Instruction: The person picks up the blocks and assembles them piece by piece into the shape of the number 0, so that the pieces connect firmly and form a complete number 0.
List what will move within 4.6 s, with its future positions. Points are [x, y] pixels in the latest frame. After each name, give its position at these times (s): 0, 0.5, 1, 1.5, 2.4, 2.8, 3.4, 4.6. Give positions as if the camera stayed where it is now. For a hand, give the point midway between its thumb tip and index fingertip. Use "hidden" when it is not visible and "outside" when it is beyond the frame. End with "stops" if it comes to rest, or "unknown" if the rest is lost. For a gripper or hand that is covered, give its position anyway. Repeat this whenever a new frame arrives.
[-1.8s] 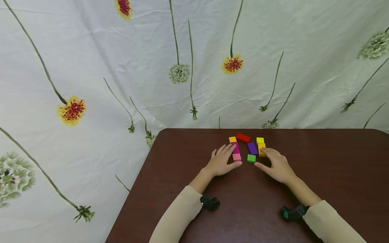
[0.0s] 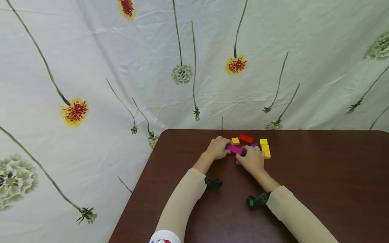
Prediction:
long magenta block: [235, 150] [237, 154] [242, 173] [250, 195] stops
small green block: [255, 160] [255, 160] [255, 160] [255, 160] [255, 160] [255, 160] [255, 160] [262, 178]
left hand: [224, 148] [225, 153] [229, 174] [236, 195] stops
right hand: [231, 151] [234, 156] [240, 175] [247, 195] [249, 193] [251, 163] [249, 161] [256, 178]

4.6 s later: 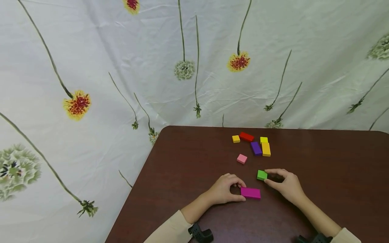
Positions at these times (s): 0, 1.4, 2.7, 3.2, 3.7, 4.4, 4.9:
small green block: [262, 175] [265, 187] stops
left hand: [237, 194] [238, 193] [238, 193] [238, 193] [234, 190] [232, 154] [234, 157]
right hand: [256, 175] [259, 189] [252, 190] stops

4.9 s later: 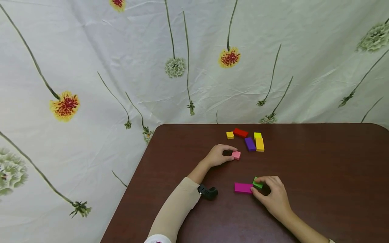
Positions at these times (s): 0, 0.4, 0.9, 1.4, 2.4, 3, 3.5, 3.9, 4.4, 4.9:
small light pink block: [236, 155] [232, 162] [230, 178] [229, 180] stops
left hand: [228, 153] [224, 161] [221, 177] [220, 181] [220, 183] [220, 183] [227, 183] stops
right hand: [245, 185] [245, 185] [245, 186] [245, 185] [245, 186] [245, 185] [245, 185] [245, 185] [250, 173] [253, 144]

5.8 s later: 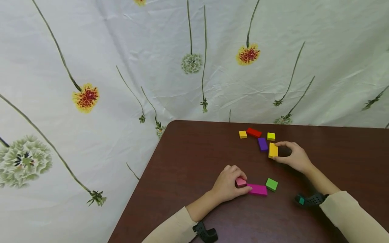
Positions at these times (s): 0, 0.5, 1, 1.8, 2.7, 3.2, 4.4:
long golden yellow block: [274, 151] [273, 163] [272, 169] stops
right hand: [266, 151] [266, 163] [265, 169] [264, 170] [264, 178] stops

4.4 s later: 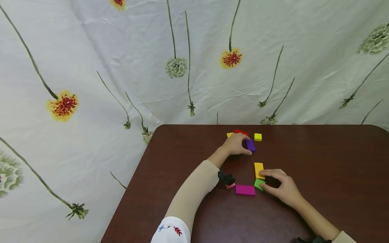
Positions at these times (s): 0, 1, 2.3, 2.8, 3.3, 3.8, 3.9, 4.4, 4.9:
long purple block: [251, 146] [241, 148] [226, 168] stops
left hand: [243, 145] [233, 148] [218, 168] [218, 167] [219, 168] [221, 170] [222, 173] [222, 177] [222, 177]
right hand: [251, 179] [252, 180] [252, 180] [251, 180] [251, 180] [252, 180] [251, 180] [251, 180] [255, 171]

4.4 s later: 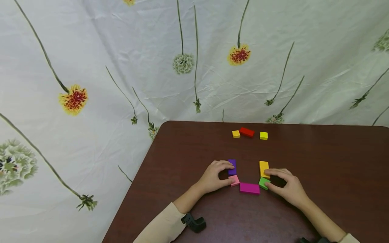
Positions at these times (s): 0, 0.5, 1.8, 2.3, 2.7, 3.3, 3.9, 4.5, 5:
small lemon yellow block: [264, 136] [264, 136] [263, 136] [262, 139] [259, 150] [260, 157] stops
right hand: [256, 178] [261, 170] [258, 135] [257, 139] [254, 149] [255, 156] unknown

